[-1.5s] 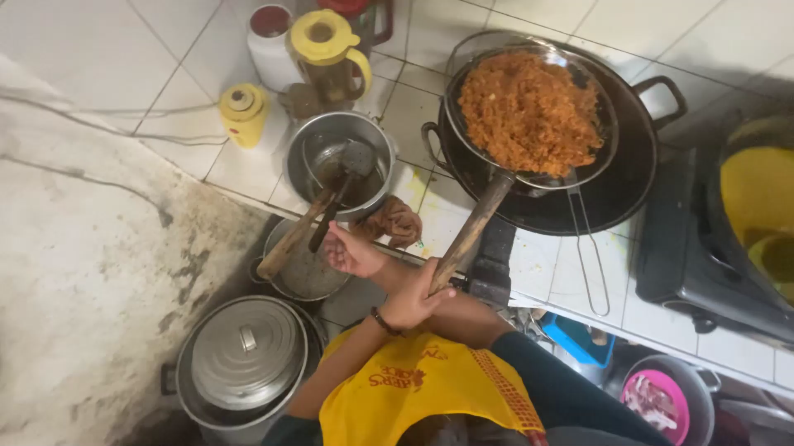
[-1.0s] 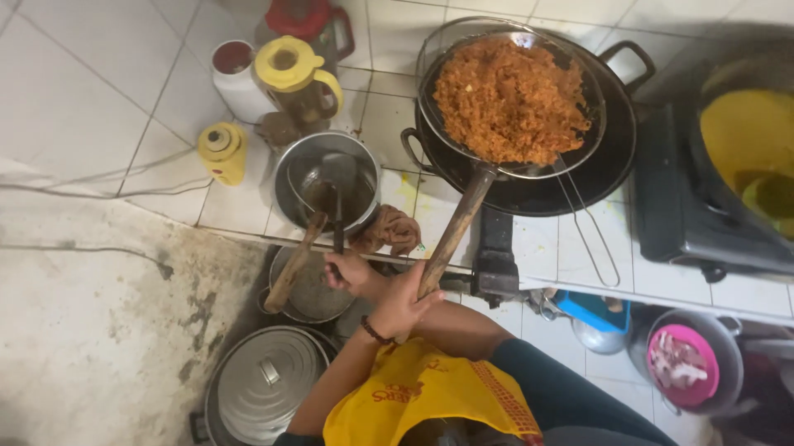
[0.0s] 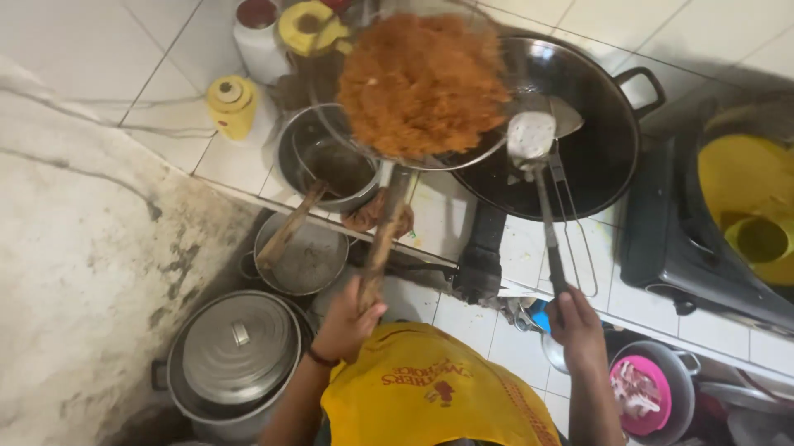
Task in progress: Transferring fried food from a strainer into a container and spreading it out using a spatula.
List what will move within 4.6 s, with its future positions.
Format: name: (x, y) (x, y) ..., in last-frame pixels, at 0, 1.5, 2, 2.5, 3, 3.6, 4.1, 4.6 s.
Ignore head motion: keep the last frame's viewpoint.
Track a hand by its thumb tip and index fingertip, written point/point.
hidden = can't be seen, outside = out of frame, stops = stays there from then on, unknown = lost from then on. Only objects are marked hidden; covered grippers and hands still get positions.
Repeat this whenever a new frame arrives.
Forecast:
large wooden-handled strainer of fried food: (419, 93) (324, 156) stops
metal spatula with black handle: (545, 204) (345, 187) (366, 197) (355, 187) (352, 196) (343, 199) (381, 207) (377, 205)
left hand: (383, 310)/(376, 299) (335, 293)/(345, 293) (333, 296)/(331, 284) (339, 303)/(330, 283) (337, 299)/(331, 288) stops
right hand: (567, 295)/(555, 283) (415, 234)/(402, 214) (442, 245)/(427, 223) (429, 240)/(416, 216) (413, 240)/(401, 218) (403, 247)/(392, 224) (458, 261)/(441, 238) (456, 253)/(443, 231)

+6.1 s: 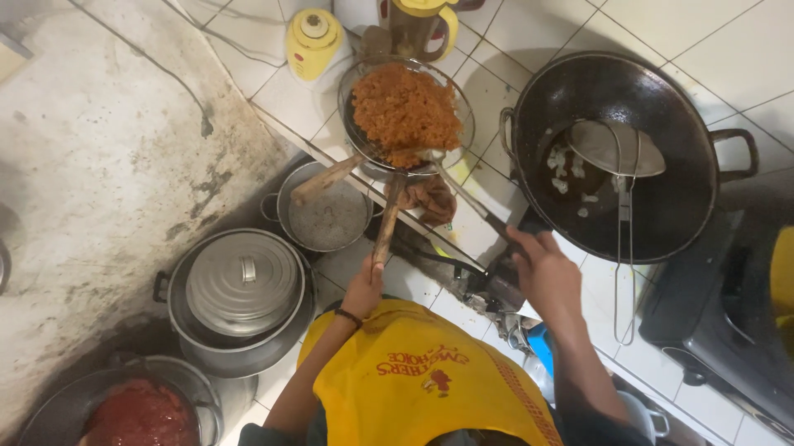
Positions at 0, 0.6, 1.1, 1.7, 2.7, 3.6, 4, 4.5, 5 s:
metal spatula with black handle: (460, 190) (455, 172) (444, 173) (437, 161) (409, 149) (440, 145) (416, 148) (450, 147) (413, 150)
right hand: (516, 260)/(506, 232) (508, 242)/(500, 216) (497, 239)/(490, 214) (488, 229)/(481, 203) (444, 212)/(442, 186) (470, 211)/(470, 188) (448, 216)/(448, 193) (470, 202)/(469, 188) (444, 229)/(446, 204)

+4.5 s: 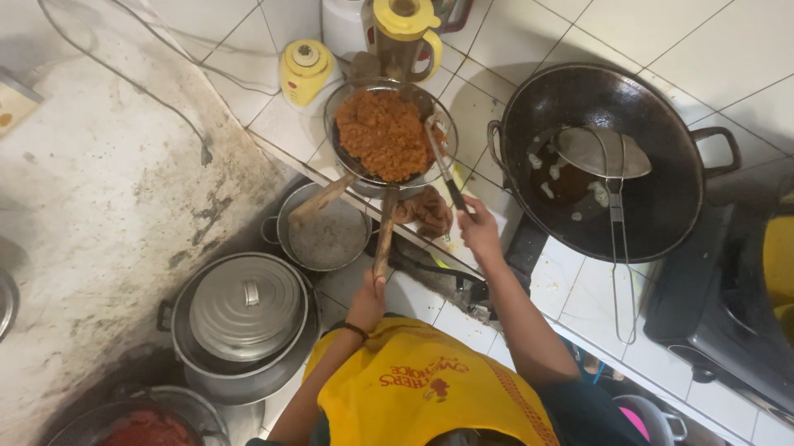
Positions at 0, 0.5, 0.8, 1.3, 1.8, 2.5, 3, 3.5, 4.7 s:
large wooden-handled strainer of fried food: (391, 134) (383, 134) (383, 134) (383, 133) (381, 134) (375, 133) stops
metal spatula with black handle: (440, 161) (405, 165) (397, 178) (407, 166) (413, 168) (412, 182) (420, 183) (414, 188) (411, 198)
right hand: (463, 212)/(461, 199) (439, 239)/(439, 215) (436, 252)/(429, 228) (445, 231)/(439, 206) (455, 230)/(448, 207) (453, 246)/(446, 220) (472, 245)/(463, 221) (460, 251)/(451, 224) (462, 264)/(449, 237)

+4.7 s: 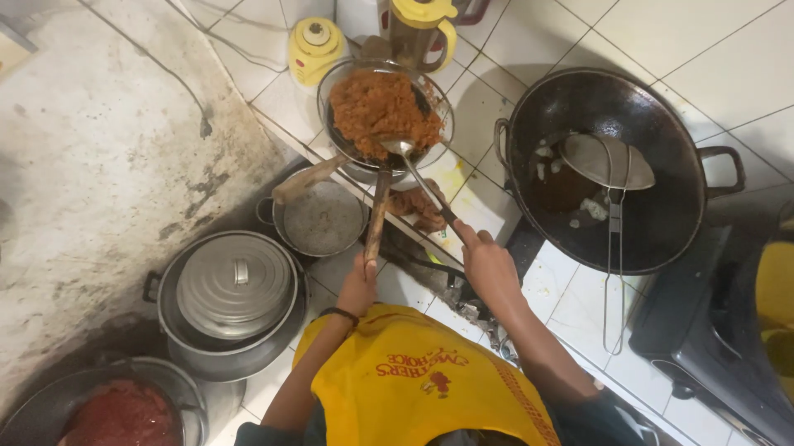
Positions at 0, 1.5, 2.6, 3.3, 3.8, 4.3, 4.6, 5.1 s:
metal spatula with black handle: (419, 180) (403, 163) (423, 166) (406, 159) (397, 150) (446, 146) (423, 147) (412, 161)
right hand: (465, 249)/(455, 222) (460, 225)/(446, 200) (473, 232)/(463, 206) (449, 221)/(439, 195) (433, 211)/(429, 184) (469, 197)/(472, 184) (446, 190)/(445, 182) (450, 231)/(447, 203)

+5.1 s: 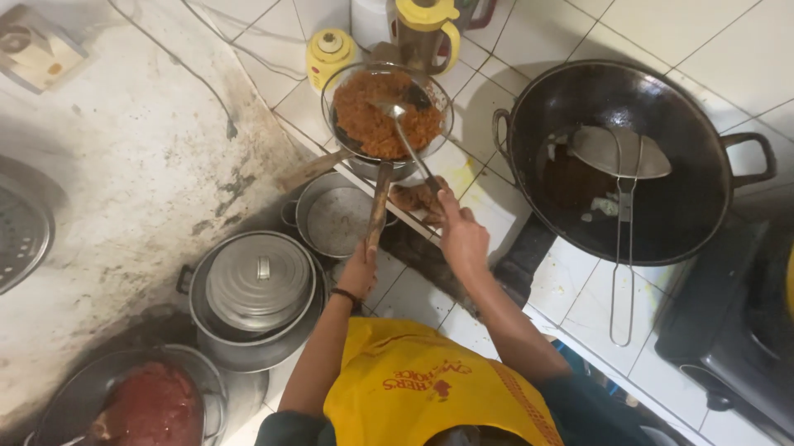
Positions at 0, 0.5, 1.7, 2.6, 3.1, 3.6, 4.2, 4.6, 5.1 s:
large wooden-handled strainer of fried food: (387, 113) (388, 114) (376, 106) (374, 111) (373, 106) (371, 107) (361, 93) (351, 83) (354, 84)
metal spatula with black handle: (411, 150) (415, 146) (394, 182) (391, 151) (377, 162) (372, 172) (382, 163) (372, 136) (372, 139)
left hand: (372, 249)/(368, 239) (363, 245)/(359, 241) (331, 241)/(335, 238) (327, 245)/(332, 243) (323, 244)/(330, 243) (322, 244)/(329, 241) (318, 210)/(327, 214) (301, 181)/(311, 185) (302, 176)/(310, 180)
right hand: (447, 217)/(444, 190) (437, 198)/(433, 175) (425, 261)/(419, 231) (419, 226)/(420, 198) (400, 236)/(397, 212) (394, 246)/(390, 217) (410, 233)/(411, 211) (407, 197)/(409, 177) (405, 196)/(404, 176)

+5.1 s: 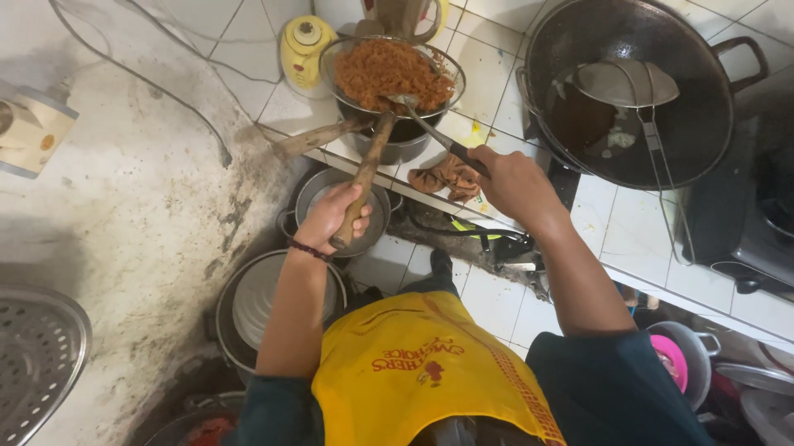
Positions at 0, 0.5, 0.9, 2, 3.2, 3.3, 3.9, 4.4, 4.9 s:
large wooden-handled strainer of fried food: (393, 77) (394, 88) (398, 91) (398, 95) (399, 90) (398, 89) (391, 90) stops
metal spatula with black handle: (431, 130) (451, 121) (467, 142) (437, 148) (446, 125) (445, 125) (414, 131) (424, 120) (420, 122)
left hand: (359, 185)/(365, 187) (358, 212)/(365, 210) (369, 232)/(374, 223) (368, 236)/(369, 228) (357, 238)/(351, 212) (358, 236)/(351, 211) (356, 237)/(348, 213) stops
right hand: (480, 180)/(470, 160) (507, 178)/(496, 153) (513, 198)/(502, 178) (489, 216)/(479, 194) (488, 168)/(483, 160) (488, 166)/(480, 159) (446, 209)/(446, 180) (460, 195)/(463, 170) (455, 182)/(450, 151)

